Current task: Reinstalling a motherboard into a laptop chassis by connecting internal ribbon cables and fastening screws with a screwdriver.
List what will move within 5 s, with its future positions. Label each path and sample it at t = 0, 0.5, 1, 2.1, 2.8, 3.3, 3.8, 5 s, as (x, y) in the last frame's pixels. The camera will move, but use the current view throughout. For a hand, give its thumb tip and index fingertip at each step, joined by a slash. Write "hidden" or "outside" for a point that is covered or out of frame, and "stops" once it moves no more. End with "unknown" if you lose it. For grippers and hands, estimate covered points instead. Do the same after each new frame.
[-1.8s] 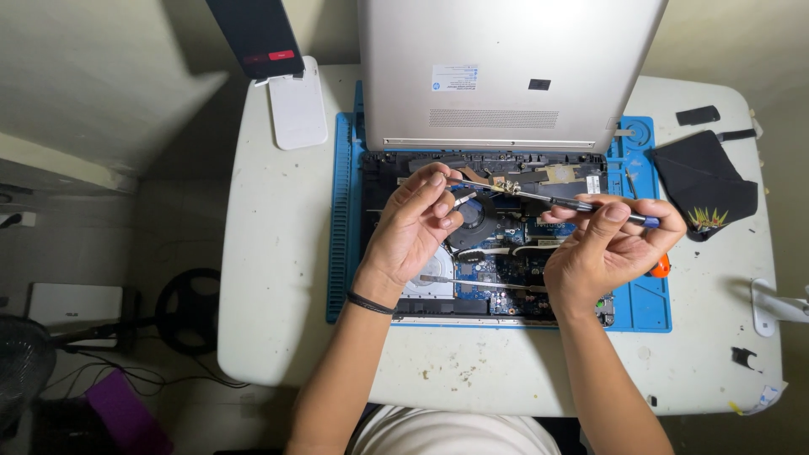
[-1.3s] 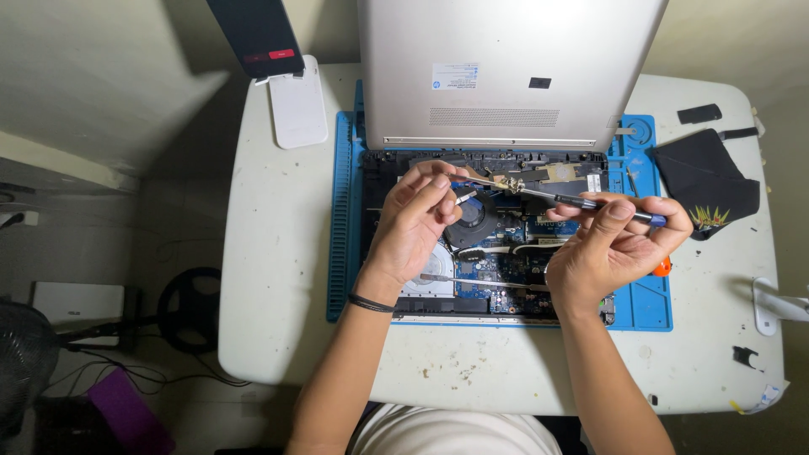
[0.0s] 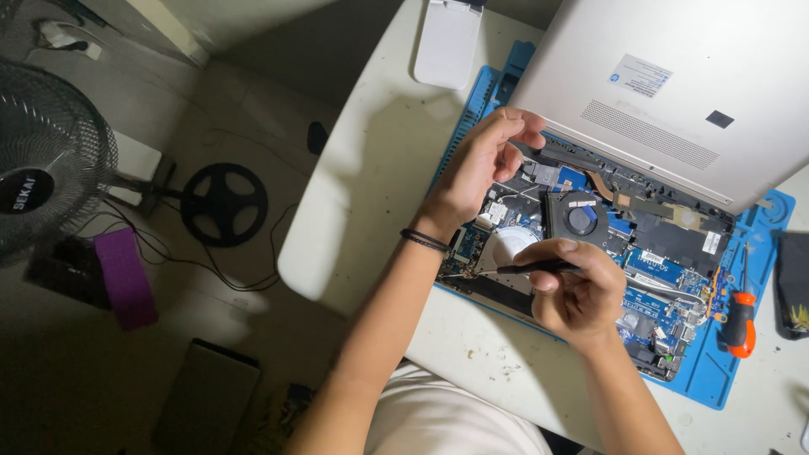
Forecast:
black precision screwdriver with blue cap: (521, 268) (487, 278) (480, 273) (492, 254) (481, 261) (485, 264) (485, 258) (477, 265)
left hand: (518, 123)/(540, 120) (533, 132)/(551, 146) (533, 132)/(556, 146) stops
right hand: (541, 275)/(560, 242) (501, 278)/(475, 273) (468, 281)/(457, 263) (498, 258)/(485, 235) (462, 280)/(479, 252) (478, 282)/(465, 256) (479, 262)/(471, 243) (468, 270)/(453, 253)

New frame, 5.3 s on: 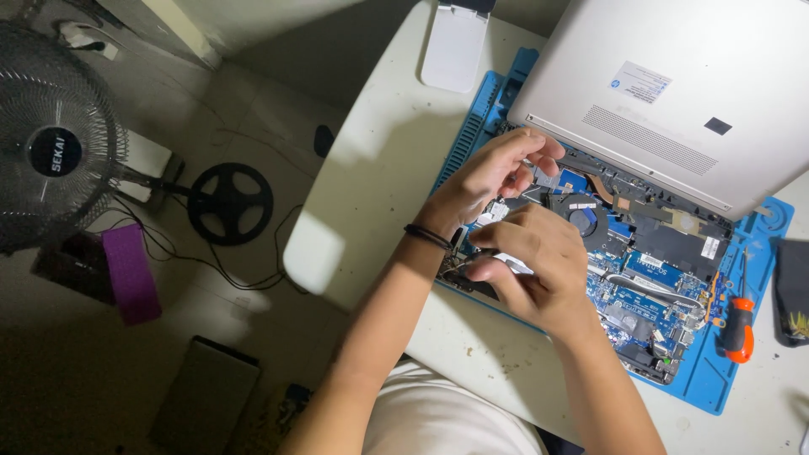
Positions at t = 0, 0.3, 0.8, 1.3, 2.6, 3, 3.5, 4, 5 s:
black precision screwdriver with blue cap: (485, 254) (484, 258) (487, 255) (489, 257) (592, 285) (589, 280) (579, 280) (579, 280) hidden
left hand: (539, 139)/(560, 152) (539, 139)/(559, 151) (538, 139)/(560, 151) (541, 139)/(562, 152) (577, 247)/(587, 245) (583, 211)/(598, 200) (538, 180)/(554, 186) (482, 214)/(490, 230) (476, 211)/(477, 219)
right hand: (469, 266)/(472, 236) (464, 269)/(473, 250) (485, 261)/(474, 243) (478, 257)/(483, 242) (638, 304)/(636, 297) (642, 305)/(643, 291) (609, 223)/(611, 214) (601, 209)/(602, 212) (509, 218)/(507, 225)

